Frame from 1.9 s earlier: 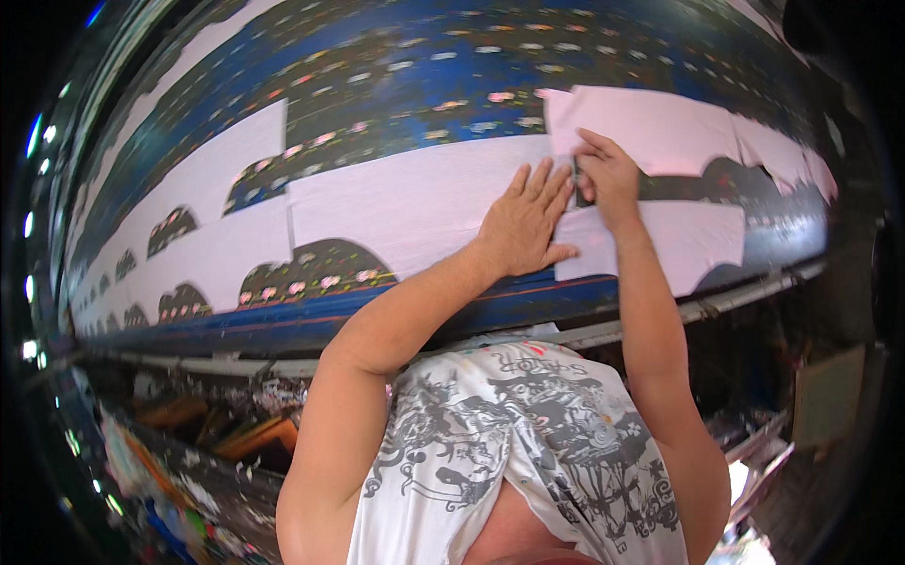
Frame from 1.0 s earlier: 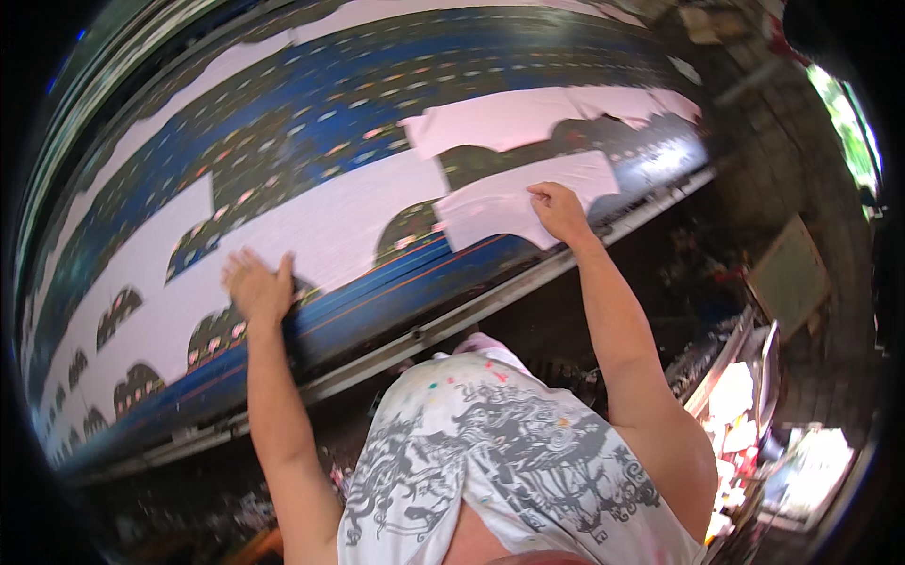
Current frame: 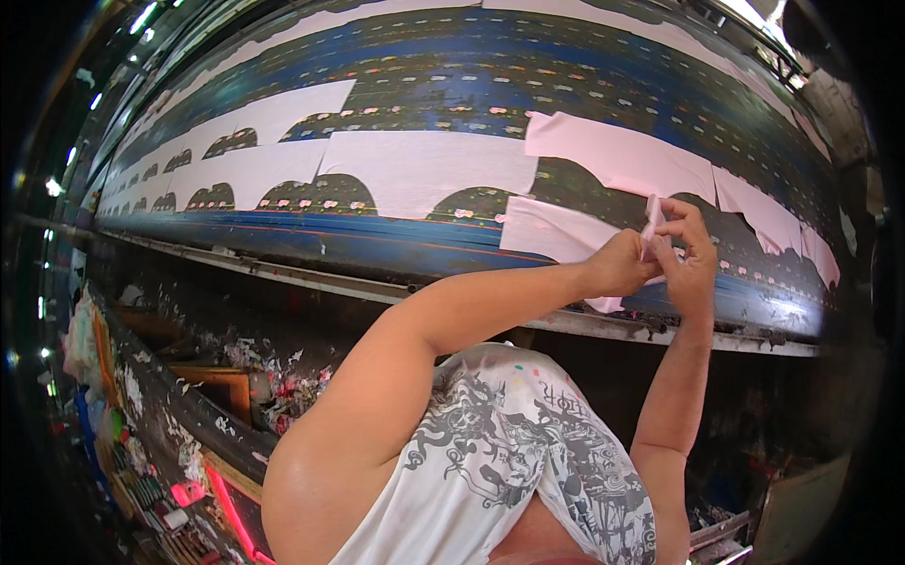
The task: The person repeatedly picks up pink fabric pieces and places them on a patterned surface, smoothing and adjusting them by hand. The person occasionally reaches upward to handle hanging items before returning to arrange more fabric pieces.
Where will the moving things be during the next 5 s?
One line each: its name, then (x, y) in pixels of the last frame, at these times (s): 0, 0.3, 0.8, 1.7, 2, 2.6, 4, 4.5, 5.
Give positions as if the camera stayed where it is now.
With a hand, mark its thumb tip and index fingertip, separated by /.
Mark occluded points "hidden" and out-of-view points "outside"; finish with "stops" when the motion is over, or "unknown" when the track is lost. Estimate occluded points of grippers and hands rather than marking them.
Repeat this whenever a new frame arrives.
pink fabric piece: (573, 237) (496, 210) (252, 198) (412, 112) (420, 101) (433, 97) stops
left hand: (660, 272)/(659, 264) (515, 175)/(528, 175) (229, 167)/(233, 148) (350, 106)/(347, 109) (361, 97)/(356, 98) (359, 85)/(357, 87) (455, 109)/(436, 79) (383, 208)/(363, 167) (377, 189)/(356, 165)
right hand: (652, 245)/(656, 225) (557, 263)/(556, 248) (412, 259)/(410, 252) (545, 122)/(542, 110) (549, 117)/(550, 102) (549, 108)/(553, 88) (557, 98)/(561, 90) (552, 96)/(553, 86) (434, 269)/(423, 261)

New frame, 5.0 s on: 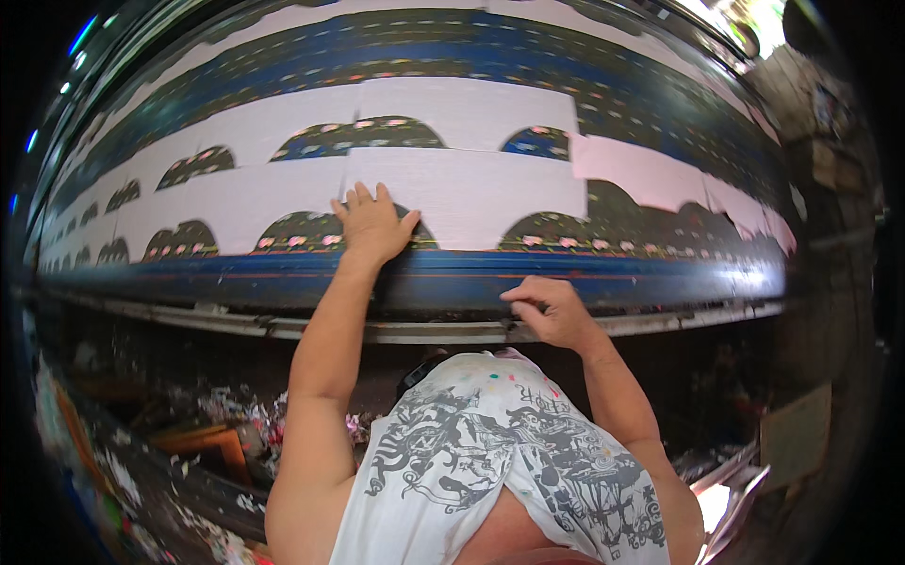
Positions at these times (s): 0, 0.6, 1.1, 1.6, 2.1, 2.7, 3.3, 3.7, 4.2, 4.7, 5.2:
pink fabric piece: (648, 174) (648, 174) (648, 174) (648, 174) (648, 174) (632, 183) (651, 207) (702, 266) (744, 289) (734, 266) (732, 263)
left hand: (418, 215)/(383, 187) (614, 476)/(618, 461) (641, 306)/(637, 282) (574, 263)/(570, 212) (580, 211)/(565, 170) (601, 179)/(594, 156) (590, 163)/(598, 144) (652, 189)/(660, 184) (706, 254)/(702, 254) (699, 243)/(702, 231) (714, 271)/(718, 251)
right hand: (521, 302)/(509, 295) (629, 326)/(625, 319) (693, 329)/(692, 324) (700, 304)/(698, 297) (679, 236)/(679, 234) (684, 180)/(687, 177) (701, 268)/(705, 263) (740, 319)/(744, 316) (785, 310)/(785, 306) (767, 253)/(765, 249) (754, 252)/(754, 254)

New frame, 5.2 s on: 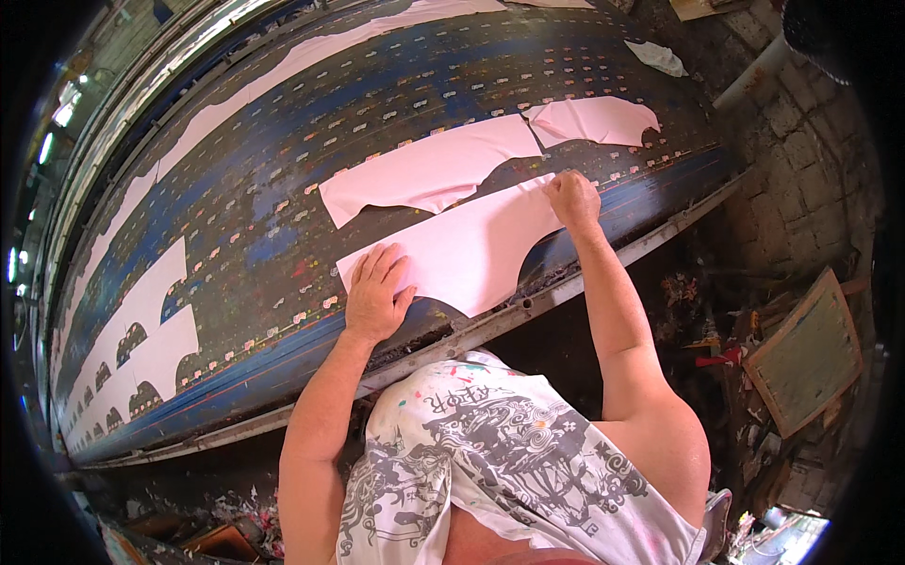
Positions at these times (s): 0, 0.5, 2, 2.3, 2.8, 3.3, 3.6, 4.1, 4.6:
pink fabric piece: (467, 247) (468, 249) (260, 357) (261, 332) (271, 301) (277, 289) (260, 291) stops
left hand: (412, 290)/(405, 259) (410, 283)/(403, 253) (205, 347)/(204, 346) (200, 331)/(201, 332) (200, 303)/(200, 305) (197, 299)/(196, 301) (231, 302)/(206, 280) (366, 282)/(339, 232) (287, 284)/(256, 256)
right hand: (548, 187)/(555, 188) (542, 202)/(547, 202) (356, 283)/(356, 276) (373, 257)/(363, 253) (374, 230)/(364, 210) (368, 224)/(354, 204) (366, 232)/(349, 208) (366, 222)/(362, 196) (373, 207)/(373, 194)

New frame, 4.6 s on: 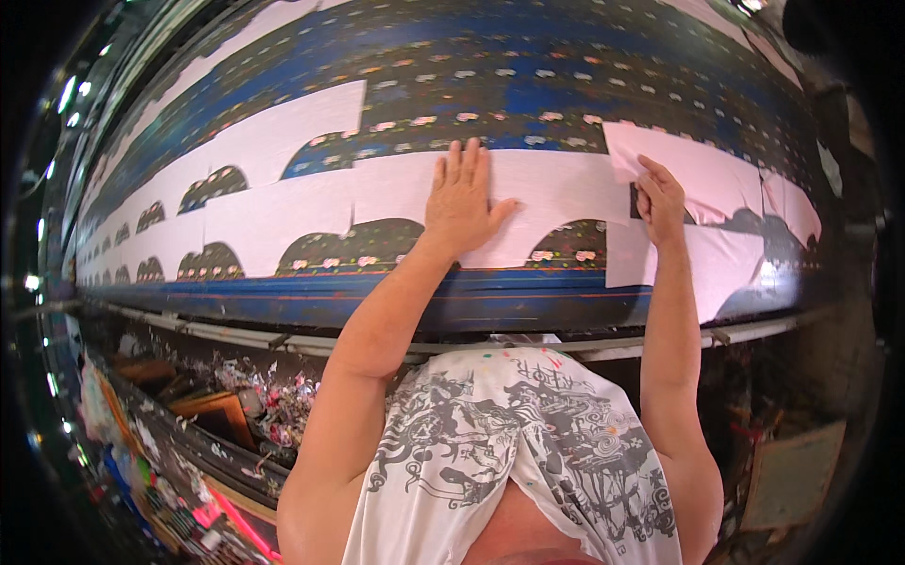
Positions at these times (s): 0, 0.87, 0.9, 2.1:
pink fabric piece: (714, 261) (714, 261) (714, 261) (744, 314)
left hand: (513, 200)/(479, 149) (432, 185)/(398, 152) (429, 181)/(398, 150) (778, 314)/(781, 298)
right hand: (638, 174)/(635, 157) (704, 282)/(710, 268) (712, 280)/(718, 267) (778, 343)/(764, 280)

